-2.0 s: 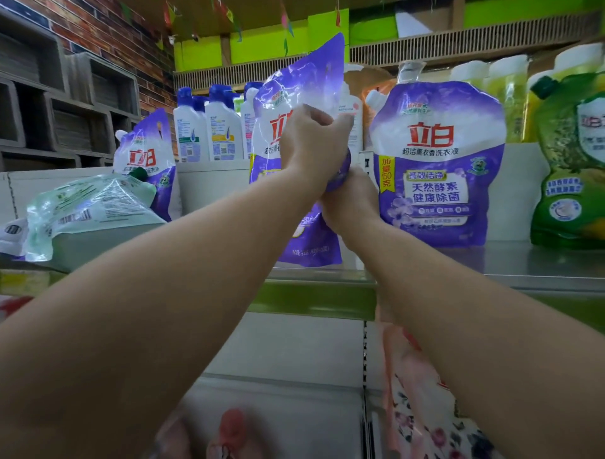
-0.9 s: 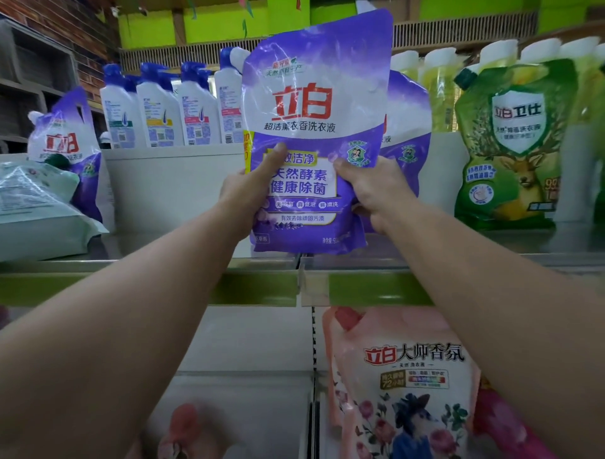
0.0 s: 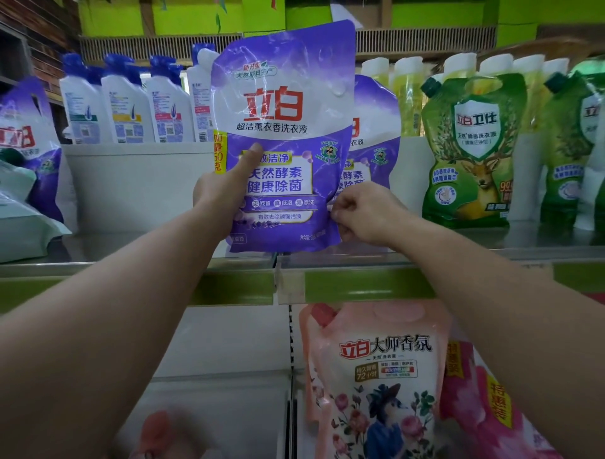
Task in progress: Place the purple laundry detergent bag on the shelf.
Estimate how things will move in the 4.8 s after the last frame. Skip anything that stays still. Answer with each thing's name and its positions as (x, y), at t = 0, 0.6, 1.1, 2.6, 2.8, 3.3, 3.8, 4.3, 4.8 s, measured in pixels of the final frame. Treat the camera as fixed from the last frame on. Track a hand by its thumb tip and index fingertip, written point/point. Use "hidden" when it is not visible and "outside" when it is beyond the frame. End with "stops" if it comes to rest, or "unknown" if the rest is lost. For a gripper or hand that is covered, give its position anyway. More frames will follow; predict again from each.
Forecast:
purple laundry detergent pouch: (282, 140) (277, 143) (278, 142) (303, 146) (305, 147) (311, 147) (315, 143) (325, 147) (358, 151)
left hand: (263, 147)/(251, 172) (226, 134)/(242, 177) (205, 140)/(235, 179) (210, 148)/(231, 168) (214, 148)/(233, 170) (213, 146)/(232, 168) (254, 139)/(269, 194) (311, 162)/(275, 181) (354, 157)/(319, 169)
right hand: (330, 209)/(334, 220) (343, 216)/(338, 221) (340, 216)/(338, 214) (358, 159)/(348, 178) (371, 154)/(355, 181) (373, 145)/(357, 176) (356, 165)/(346, 178) (391, 179)/(380, 183) (423, 175)/(406, 178)

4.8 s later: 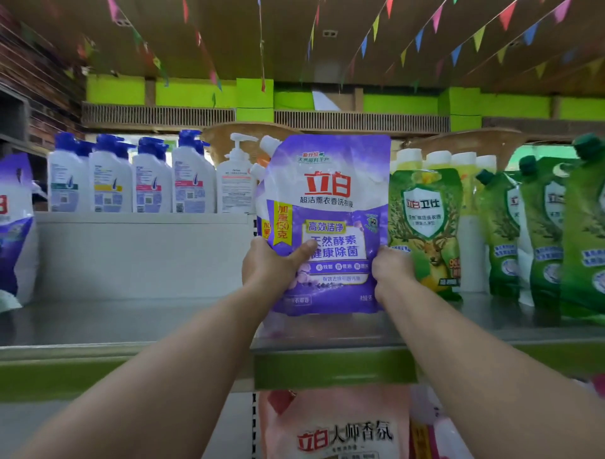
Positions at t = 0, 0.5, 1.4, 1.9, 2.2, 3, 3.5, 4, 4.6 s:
purple laundry detergent pouch: (327, 222) (323, 231) (319, 227) (318, 228) (318, 226) (308, 230) stops
green detergent pouch with deer picture: (8, 301) (8, 301) (8, 301) (8, 301) (8, 301) (8, 301) (8, 301) outside outside
left hand: (313, 237)/(284, 244) (309, 245)/(286, 258) (298, 241)/(287, 277) (278, 228)/(281, 268) (278, 227)/(275, 265) (170, 247)/(168, 281) outside outside outside
right hand: (378, 253)/(365, 254) (385, 254)/(389, 263) (366, 254)/(367, 257) (329, 239)/(344, 249) (332, 237)/(362, 246) (200, 263)/(223, 251) (59, 280)/(99, 263) outside/(37, 263) outside/(28, 271)

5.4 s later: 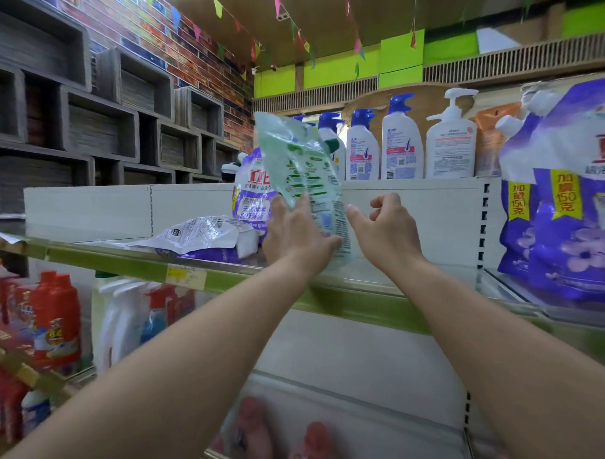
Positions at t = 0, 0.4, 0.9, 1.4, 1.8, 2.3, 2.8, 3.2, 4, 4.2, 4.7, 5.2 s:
green detergent pouch with deer picture: (304, 185) (387, 169) (406, 178) (427, 186) (451, 185) (454, 187) (450, 185) (449, 181) (449, 173) (452, 172) (548, 154) outside
left hand: (340, 233)/(302, 187) (402, 237)/(388, 187) (422, 239)/(420, 251) (400, 193)/(387, 193) (379, 174)/(388, 199) (391, 178)/(391, 211) (389, 178)/(389, 218) (385, 178)/(387, 219) (431, 191)/(377, 212) (434, 190)/(381, 211) (528, 169)/(455, 196) outside
right hand: (348, 199)/(370, 196) (370, 178)/(402, 180) (395, 189)/(402, 191) (436, 187)/(429, 190) (483, 170)/(470, 186) (522, 166)/(507, 210) (522, 169)/(495, 206) (493, 180)/(504, 197) (471, 197)/(527, 209) (478, 195)/(530, 204) (588, 176)/outside outside

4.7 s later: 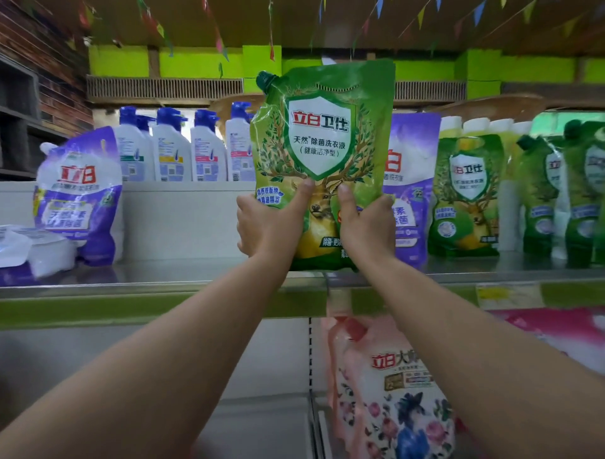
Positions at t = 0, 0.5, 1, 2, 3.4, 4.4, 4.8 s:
green detergent pouch with deer picture: (323, 166) (441, 166) (509, 169) (496, 184) (478, 194) (490, 190) (489, 189)
left hand: (309, 176)/(269, 197) (450, 170)/(386, 191) (526, 175)/(455, 193) (535, 205)/(448, 208) (504, 235)/(439, 216) (494, 220)/(440, 210) (487, 217)/(449, 214)
right hand: (345, 183)/(378, 193) (482, 180)/(509, 192) (563, 180)/(590, 187) (555, 203)/(577, 209) (499, 225)/(527, 214) (525, 210)/(535, 204) (496, 215)/(505, 212)

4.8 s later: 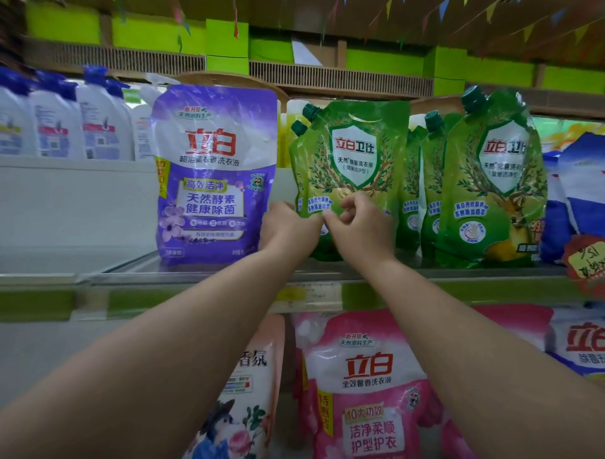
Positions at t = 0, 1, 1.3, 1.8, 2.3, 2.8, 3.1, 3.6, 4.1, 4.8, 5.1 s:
left hand: (317, 208)/(290, 204) (36, 208)/(6, 197) outside outside outside outside outside outside outside outside outside
right hand: (322, 206)/(337, 204) (48, 215)/(85, 202) outside outside outside outside outside outside outside outside outside

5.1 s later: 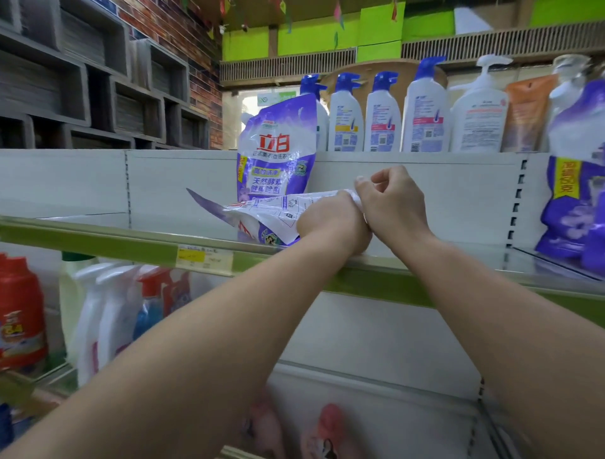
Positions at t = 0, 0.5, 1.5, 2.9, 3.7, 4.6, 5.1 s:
purple laundry detergent pouch: (288, 218) (364, 225) (455, 232) (424, 211) (490, 160) (507, 152) (561, 155)
left hand: (353, 217)/(344, 204) (447, 220)/(426, 213) (430, 256)/(416, 210) (400, 202)/(401, 169) (421, 173)/(379, 193) (457, 165)/(426, 188) (464, 159)/(431, 196)
right hand: (361, 170)/(371, 172) (433, 171)/(444, 172) (458, 187)/(477, 181) (408, 205)/(429, 207) (506, 168)/(506, 193) (520, 156)/(519, 190) (515, 171)/(522, 198)

